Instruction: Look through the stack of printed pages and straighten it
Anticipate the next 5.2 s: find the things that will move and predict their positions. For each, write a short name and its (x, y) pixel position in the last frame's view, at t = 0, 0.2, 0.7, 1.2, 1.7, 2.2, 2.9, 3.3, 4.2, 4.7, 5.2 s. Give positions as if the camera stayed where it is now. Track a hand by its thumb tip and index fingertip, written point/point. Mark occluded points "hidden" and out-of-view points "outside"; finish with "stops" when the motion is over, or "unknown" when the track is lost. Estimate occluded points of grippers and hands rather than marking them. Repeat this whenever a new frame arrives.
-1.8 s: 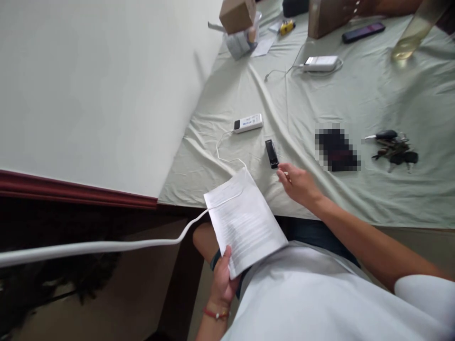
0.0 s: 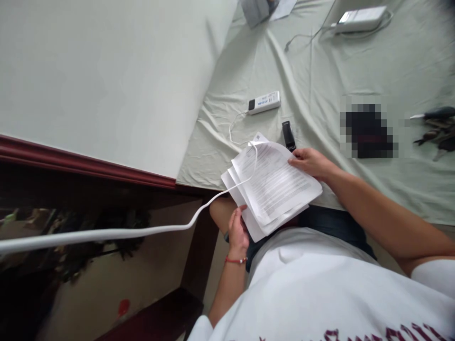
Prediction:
left hand: (239, 207)/(243, 207) (246, 206)/(247, 209) (242, 203)/(239, 205) (245, 207)/(231, 206) (246, 209)/(244, 208) (252, 209)/(248, 205) (243, 208)/(241, 204) (242, 207)/(240, 203) (241, 210)/(240, 206) (240, 210)/(241, 204) unknown

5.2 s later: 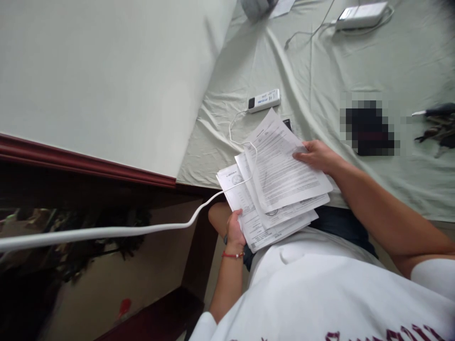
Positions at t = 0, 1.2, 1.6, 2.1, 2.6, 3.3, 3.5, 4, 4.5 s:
stack of printed pages: (274, 185) (273, 187) (273, 187) (274, 188) (274, 190) (275, 194) (275, 193) (273, 196) (273, 197)
right hand: (291, 158)/(290, 157) (296, 150)/(304, 155) (295, 150)/(303, 155) (296, 150)/(303, 156) (292, 154)/(295, 159) (285, 163)/(292, 167) (283, 164)/(293, 168) (285, 166)/(283, 167) (284, 162)/(285, 164)

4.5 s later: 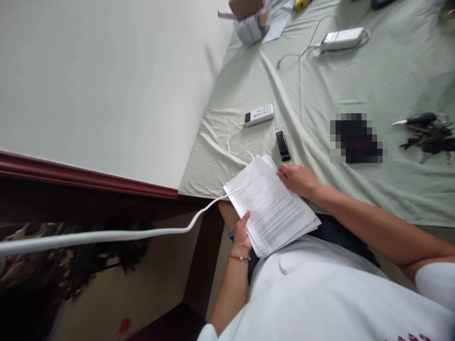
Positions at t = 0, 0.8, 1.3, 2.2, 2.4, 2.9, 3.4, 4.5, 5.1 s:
stack of printed pages: (270, 206) (268, 204) (284, 211) (294, 152) (298, 152) (299, 156) (303, 155) (300, 189) (299, 190)

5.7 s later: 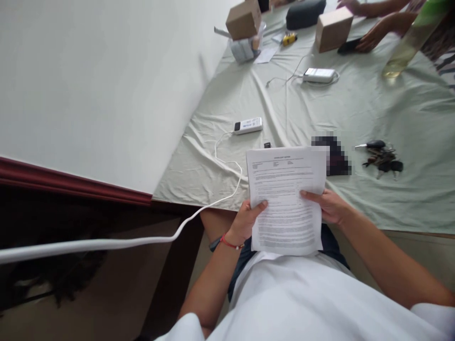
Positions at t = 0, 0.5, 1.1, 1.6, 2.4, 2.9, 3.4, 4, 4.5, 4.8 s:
stack of printed pages: (286, 200) (283, 200) (282, 204) (283, 204) (288, 208) (287, 209) (288, 209) (289, 211) stops
left hand: (269, 201)/(272, 196) (262, 198)/(264, 190) (263, 201)/(265, 195) (261, 193)/(266, 189) (266, 192)/(268, 190) (266, 191)/(267, 189) (246, 181)/(259, 186) (249, 178)/(261, 183) (256, 180)/(261, 187) (259, 180)/(262, 189)
right hand: (299, 193)/(295, 188) (297, 196)/(292, 190) (292, 193)/(290, 192) (300, 169)/(302, 156) (262, 165)/(262, 172) (258, 165)/(251, 163) (261, 163)/(256, 167) (263, 163)/(260, 169) (262, 162)/(263, 169) (273, 164)/(274, 170)

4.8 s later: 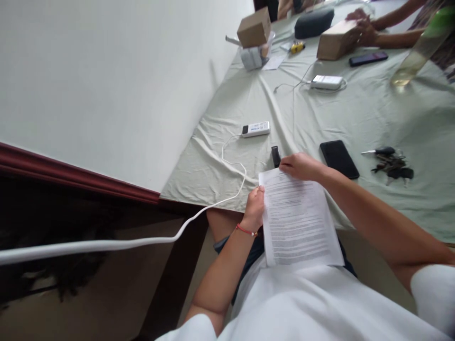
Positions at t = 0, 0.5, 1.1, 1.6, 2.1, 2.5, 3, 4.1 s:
stack of printed pages: (298, 216) (302, 214) (303, 209) (303, 209) (303, 208) (299, 212) (287, 210) (280, 185)
left hand: (267, 182)/(269, 191) (278, 181)/(273, 188) stops
right hand: (281, 166)/(282, 173) (291, 166)/(290, 171) (288, 165)/(281, 158) (287, 168)/(276, 163) (287, 170)/(275, 164) (303, 165)/(303, 154) (304, 188)/(301, 184) (303, 162)/(301, 170)

